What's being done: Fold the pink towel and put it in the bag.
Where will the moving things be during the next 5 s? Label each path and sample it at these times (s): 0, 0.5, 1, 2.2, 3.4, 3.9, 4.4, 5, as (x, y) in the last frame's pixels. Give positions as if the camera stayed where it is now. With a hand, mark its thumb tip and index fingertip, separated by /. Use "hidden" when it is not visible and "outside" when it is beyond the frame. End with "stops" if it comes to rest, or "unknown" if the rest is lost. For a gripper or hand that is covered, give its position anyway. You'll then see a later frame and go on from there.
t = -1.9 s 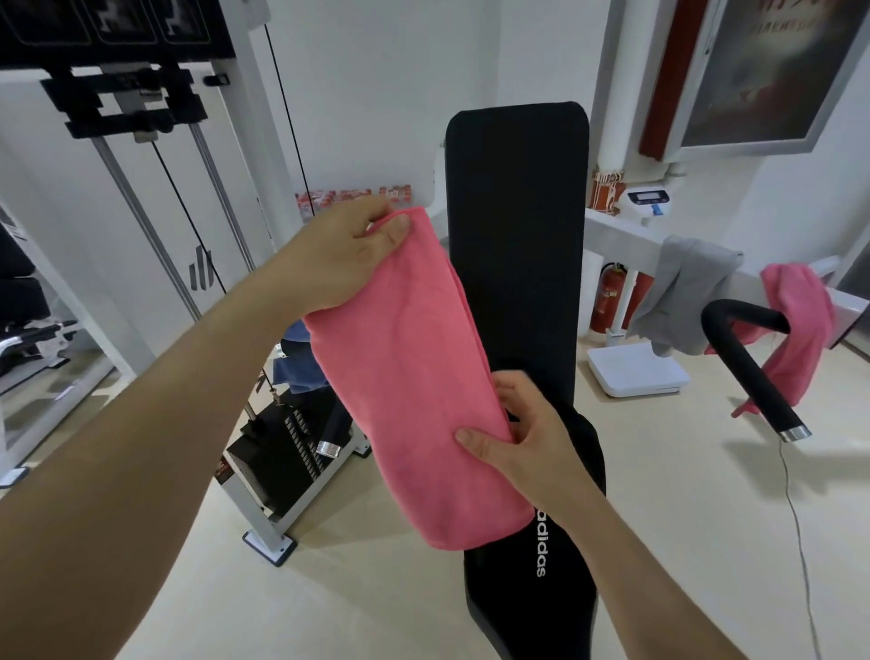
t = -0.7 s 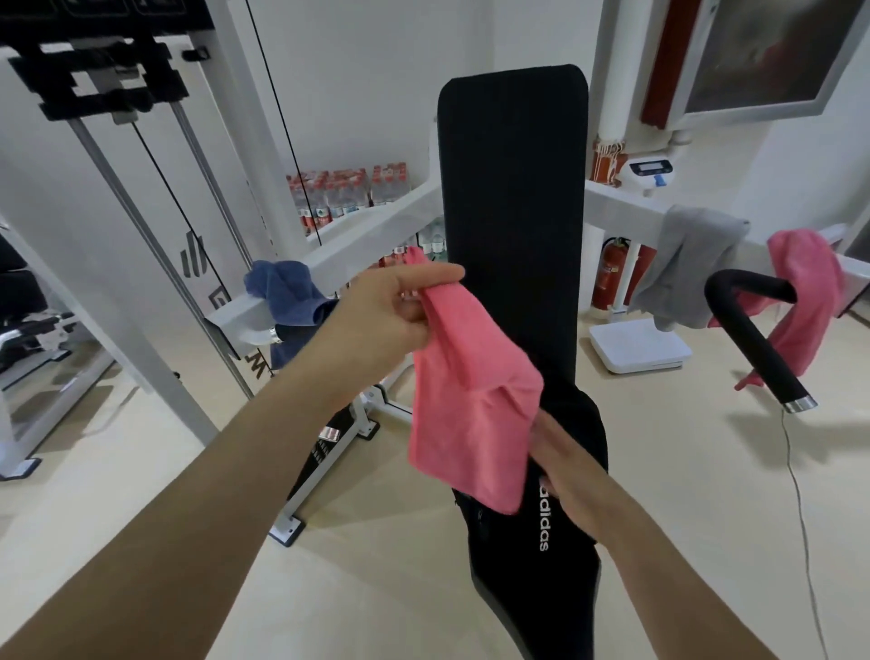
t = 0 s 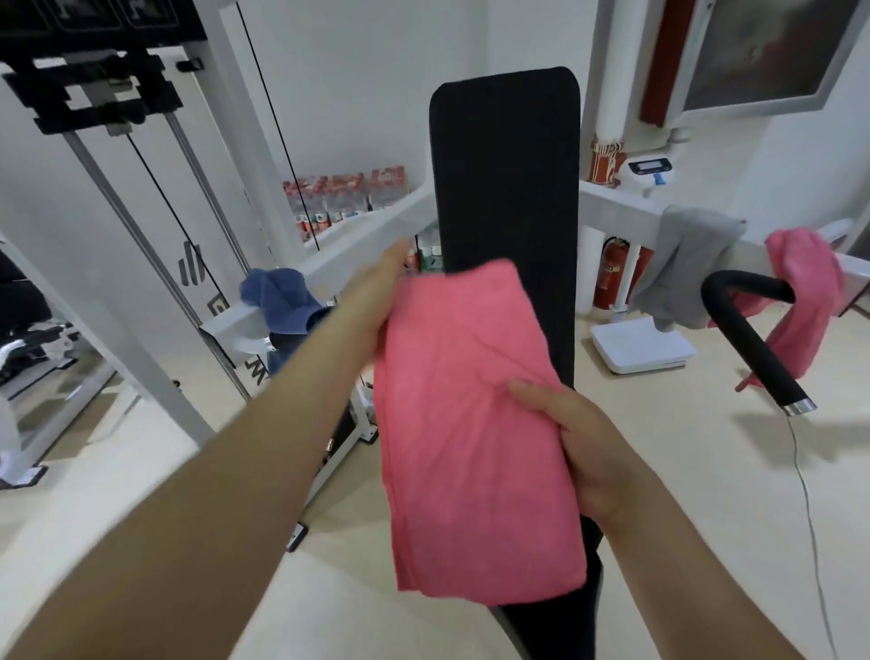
pink towel: (476, 435) (471, 483) (469, 449) (478, 409) (567, 342) (567, 389) (590, 380) (563, 409)
black Adidas backpack: (587, 544) (587, 544) (587, 544) (587, 544) (587, 544) (587, 544) (530, 377) (528, 434)
left hand: (420, 243)/(425, 275) (442, 472)/(437, 433) (448, 451)/(423, 377) (456, 385)/(462, 323) (545, 339)/(531, 349) (557, 391)/(547, 387) (530, 413)/(535, 390) (548, 499)/(555, 490)
right hand: (496, 394)/(475, 380) (505, 460)/(502, 441) (505, 438)/(505, 387) (545, 391)/(504, 380) (578, 343)/(566, 328) (579, 383)/(569, 378) (604, 389)/(592, 375) (566, 408)/(557, 406)

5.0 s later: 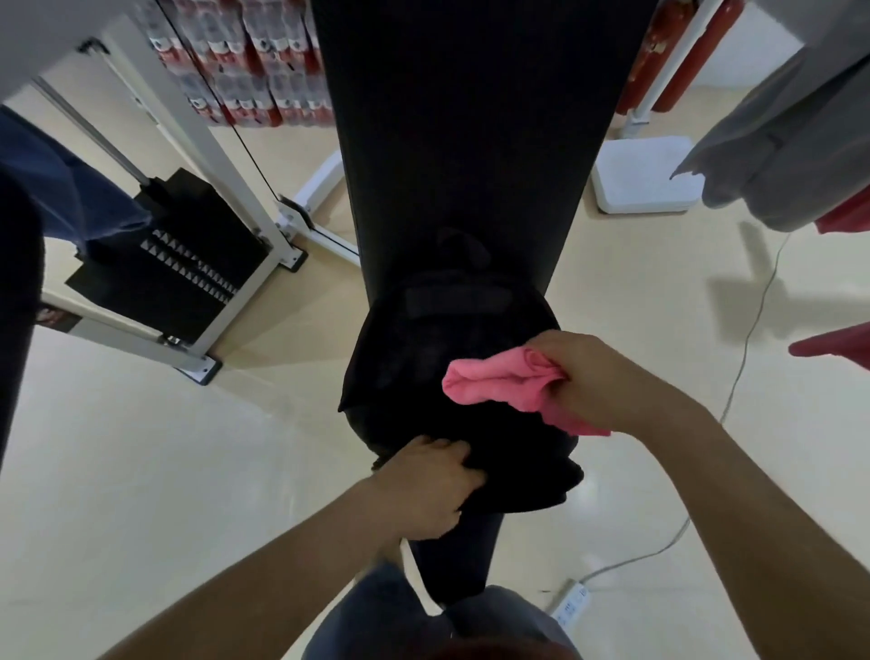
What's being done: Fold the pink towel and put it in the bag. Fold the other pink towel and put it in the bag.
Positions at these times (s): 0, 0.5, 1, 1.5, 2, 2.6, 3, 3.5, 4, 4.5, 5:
pink towel: (517, 384) (451, 437) (455, 451) (464, 405) (415, 399) hidden hidden hidden hidden hidden hidden
pink towel: (846, 225) (846, 225) (846, 225) (846, 225) (846, 225) (846, 225) (846, 225) outside (837, 260) outside (719, 287)
black Adidas backpack: (455, 395) (459, 410) (477, 412) (474, 383) (471, 380) (457, 388) (469, 386) stops
left hand: (462, 499)/(478, 474) (466, 539)/(493, 493) (454, 331)/(445, 307) (421, 277)/(416, 263) (423, 272)/(416, 252) (409, 431)/(431, 378) (568, 323)/(599, 309) outside outside unknown
right hand: (523, 383)/(507, 378) (490, 425)/(463, 439) (488, 442)/(473, 442) (504, 401)/(489, 398) (450, 398)/(443, 394) (508, 390)/(495, 337) (655, 355)/(644, 267) outside outside unknown

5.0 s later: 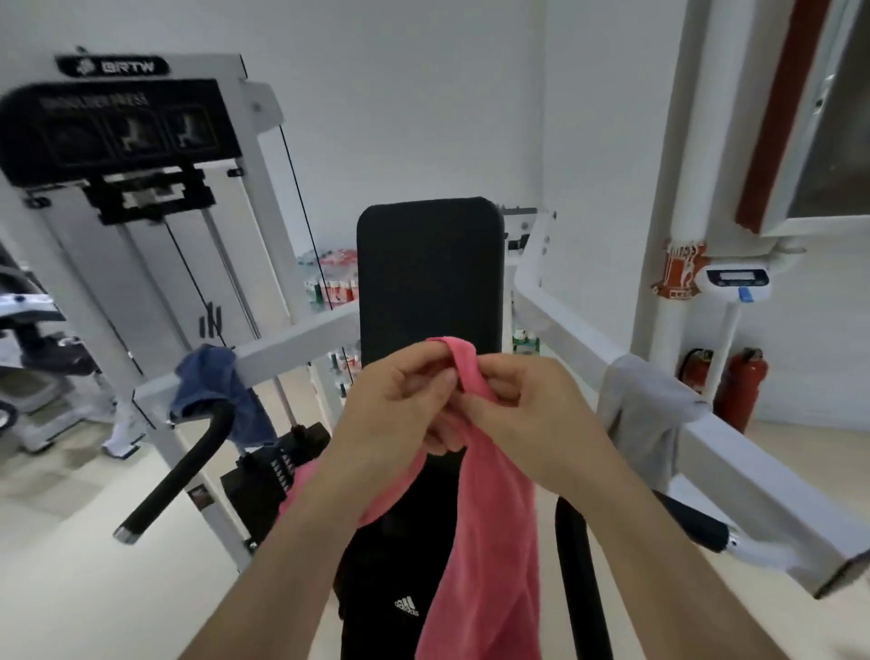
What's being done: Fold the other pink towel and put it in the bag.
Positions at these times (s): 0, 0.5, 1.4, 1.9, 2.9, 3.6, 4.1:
pink towel: (478, 510) (391, 479) (355, 460) (346, 436) (389, 522) (362, 469) (333, 512)
left hand: (454, 372)/(478, 356) (241, 358)/(275, 401) (172, 387)/(164, 395) (222, 391)/(241, 350) (277, 405)/(302, 387) (282, 409)/(285, 421) (257, 410)/(277, 422)
right hand: (459, 389)/(437, 382) (424, 404)/(386, 389) (435, 398)/(423, 394) (376, 357)/(370, 356) (263, 386)/(262, 400) (291, 403)/(285, 366) (324, 384)/(319, 398)

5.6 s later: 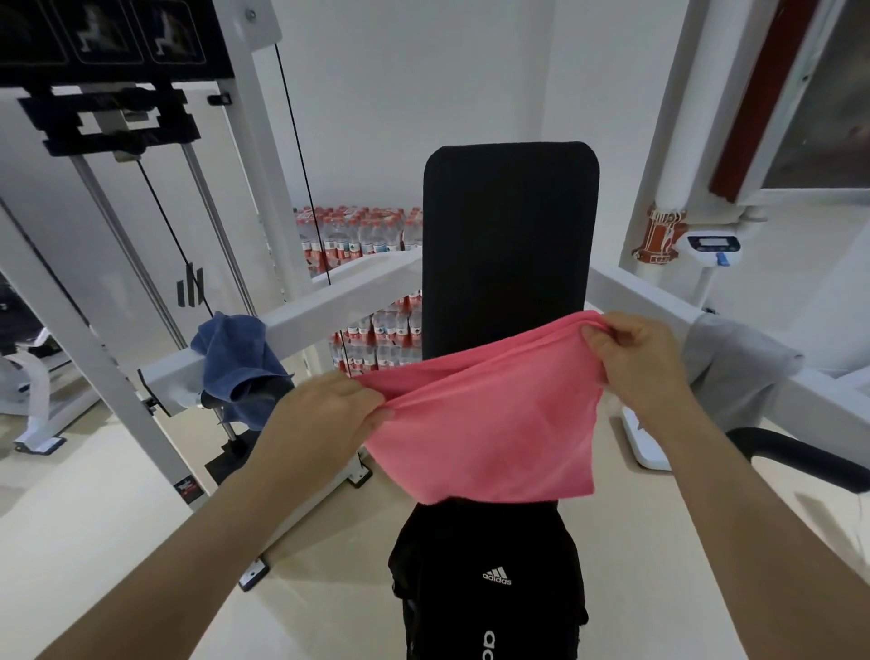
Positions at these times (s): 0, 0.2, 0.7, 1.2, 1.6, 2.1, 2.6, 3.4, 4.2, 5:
pink towel: (496, 422) (490, 415) (471, 462) (473, 456) (455, 494) (443, 464) (451, 457) (453, 445) (450, 457) (418, 584)
left hand: (390, 408)/(376, 414) (373, 397)/(340, 406) (348, 385)/(345, 377) (377, 426)/(394, 414) (465, 368)/(443, 372) (487, 347)/(453, 348) (452, 369)/(405, 380) (482, 352)/(481, 348) (477, 365)/(423, 359) (417, 334)/(367, 365)
right hand: (587, 324)/(577, 319) (589, 333)/(577, 326) (574, 344)/(567, 349) (567, 359)/(561, 363) (499, 357)/(469, 371) (462, 379)/(450, 362) (499, 359)/(481, 345) (501, 349)/(466, 351) (478, 360)/(464, 356) (423, 550)/(412, 525)

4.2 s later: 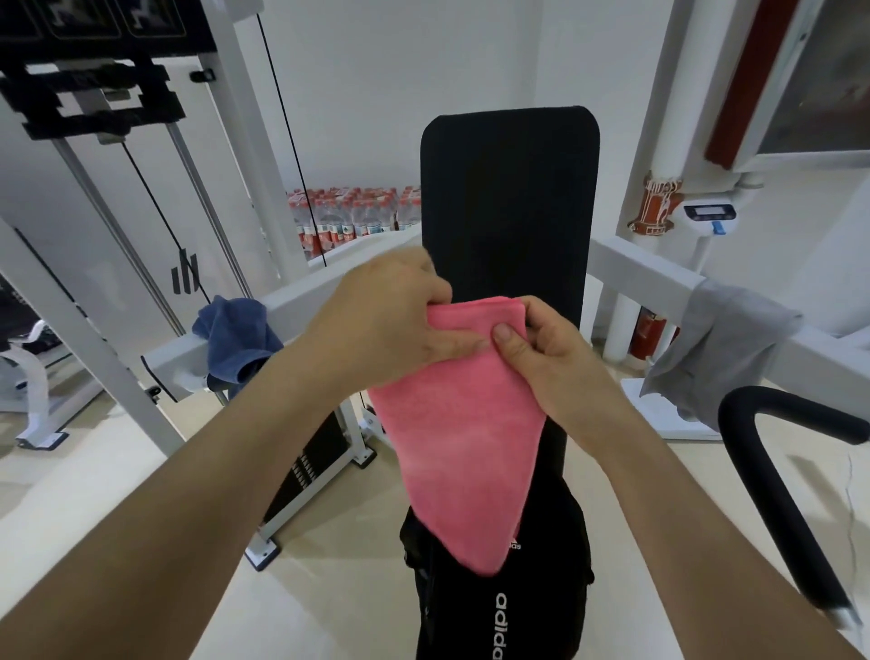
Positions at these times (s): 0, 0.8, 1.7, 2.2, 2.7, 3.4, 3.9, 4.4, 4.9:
pink towel: (465, 422) (440, 543) (496, 452) (486, 435) (532, 410) (556, 380) (542, 382) (532, 390) (513, 445)
left hand: (490, 330)/(434, 327) (427, 303)/(377, 337) (465, 453)/(453, 390) (478, 421)/(498, 369) (512, 346)/(504, 312) (539, 362)/(548, 315) (546, 399)/(540, 331) (534, 418)/(522, 345) (503, 441)/(491, 426)
right hand: (489, 326)/(475, 323) (445, 509)/(433, 487) (514, 419)/(519, 374) (532, 449)/(526, 436) (557, 416)/(510, 415) (553, 412)/(525, 390) (567, 387)/(528, 382) (542, 405)/(537, 398) (525, 441)/(516, 437)

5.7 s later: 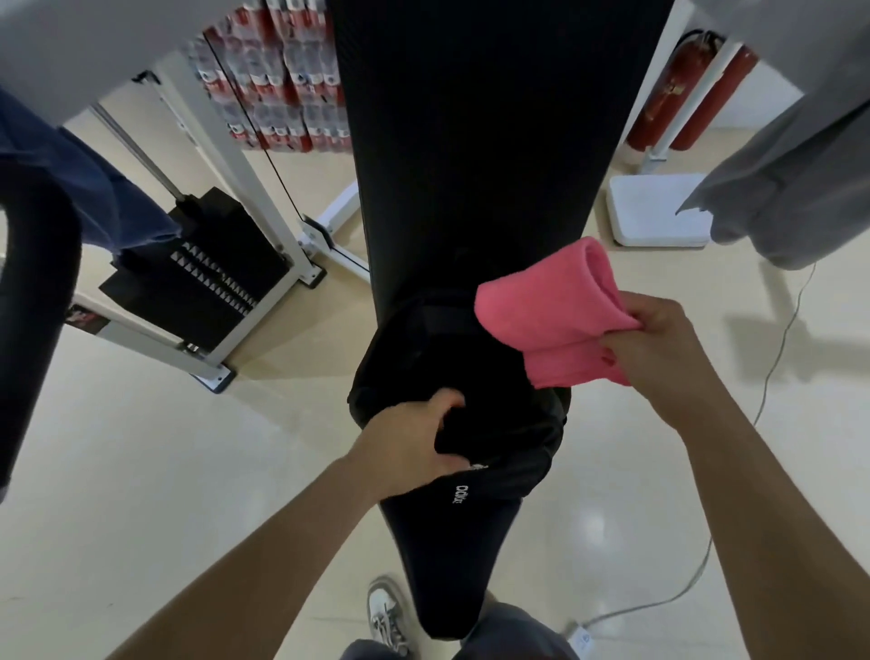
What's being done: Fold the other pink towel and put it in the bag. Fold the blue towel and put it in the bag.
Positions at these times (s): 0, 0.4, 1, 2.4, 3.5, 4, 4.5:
pink towel: (560, 313) (472, 415) (449, 464) (491, 434) hidden hidden hidden
blue towel: (75, 177) (75, 177) (75, 177) (75, 177) (75, 177) (61, 129) (200, 199)
black Adidas backpack: (459, 401) (454, 427) (463, 433) (477, 411) (360, 424) stops
left hand: (466, 457)/(464, 392) (443, 526)/(485, 500) (412, 465)/(437, 430) (412, 310)/(421, 288) (265, 222)/(306, 200) outside outside
right hand: (615, 343)/(583, 337) (506, 400)/(494, 388) (472, 469)/(451, 461) (535, 421)/(536, 396) (389, 242)/(374, 171) (42, 215)/outside outside

